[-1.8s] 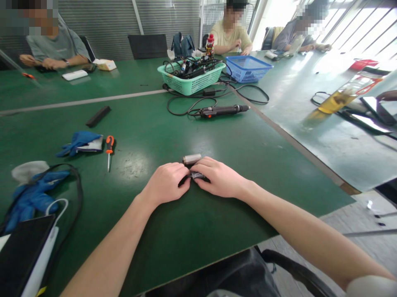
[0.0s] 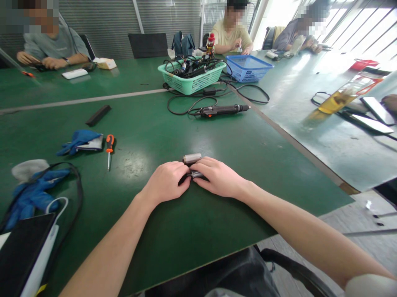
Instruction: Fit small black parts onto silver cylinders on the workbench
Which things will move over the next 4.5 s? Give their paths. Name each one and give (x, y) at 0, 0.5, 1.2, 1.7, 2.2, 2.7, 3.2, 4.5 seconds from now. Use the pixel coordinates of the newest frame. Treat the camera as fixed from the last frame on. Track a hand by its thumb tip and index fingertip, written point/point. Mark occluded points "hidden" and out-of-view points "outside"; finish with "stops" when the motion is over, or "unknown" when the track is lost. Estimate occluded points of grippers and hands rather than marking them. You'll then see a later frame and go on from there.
right hand: (196, 179)/(191, 174) (196, 179)/(190, 174) (196, 179)/(190, 174) (197, 179)/(191, 174) (197, 179)/(192, 174) (197, 179)/(192, 175) (198, 179)/(190, 175) (243, 151)/(237, 139)

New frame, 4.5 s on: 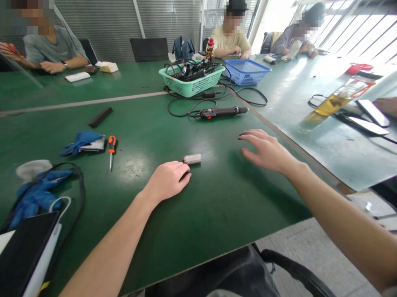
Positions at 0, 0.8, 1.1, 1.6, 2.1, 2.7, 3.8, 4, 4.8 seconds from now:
silver cylinder: (193, 159) (194, 169) stops
right hand: (242, 151)/(236, 140) (190, 174)/(189, 166) (192, 174)/(189, 165) (192, 175)/(187, 167) stops

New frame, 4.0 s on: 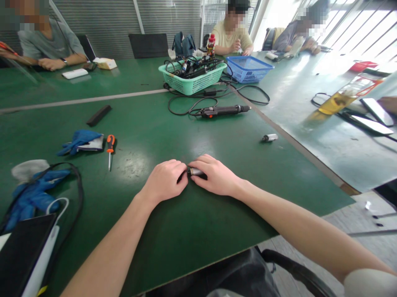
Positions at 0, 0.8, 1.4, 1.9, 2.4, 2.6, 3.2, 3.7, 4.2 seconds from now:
silver cylinder with black end: (270, 138) (270, 138) (270, 138) (270, 138) (270, 138) (270, 138) hidden hidden (180, 167)
silver cylinder: (197, 172) (196, 172) (197, 172) (197, 171) hidden hidden hidden hidden (186, 152)
left hand: (185, 173)/(183, 177) (184, 174)/(183, 177) (185, 175)/(184, 177) (186, 174)/(185, 177) (189, 174)/(183, 175) (189, 175)/(186, 173) (187, 175)/(186, 174) (186, 175)/(184, 174) (180, 169)/(178, 171)
right hand: (194, 177)/(188, 169) (194, 177)/(188, 169) (194, 177)/(188, 169) (194, 177)/(188, 169) (198, 172)/(190, 169) (210, 149)/(204, 147) (262, 132)/(255, 132) (194, 153)/(188, 152) (190, 155)/(183, 150)

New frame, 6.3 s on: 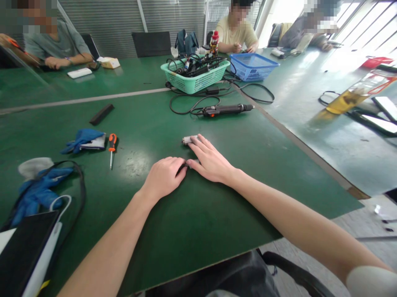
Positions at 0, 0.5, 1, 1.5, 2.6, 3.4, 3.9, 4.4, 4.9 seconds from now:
right hand: (189, 162)/(187, 145) (190, 165)/(188, 147) (190, 165)/(190, 146) (191, 164)/(189, 147) (190, 163)/(188, 147) (192, 170)/(188, 164) stops

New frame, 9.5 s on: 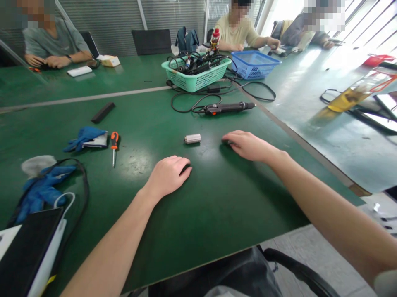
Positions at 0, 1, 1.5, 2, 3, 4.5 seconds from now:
silver cylinder with black end: (229, 151) (278, 133) stops
silver cylinder: (193, 139) (193, 139) (191, 158) (196, 166) stops
right hand: (234, 145)/(222, 142) (205, 144)/(198, 133) (190, 163)/(186, 158) (193, 171)/(188, 165) stops

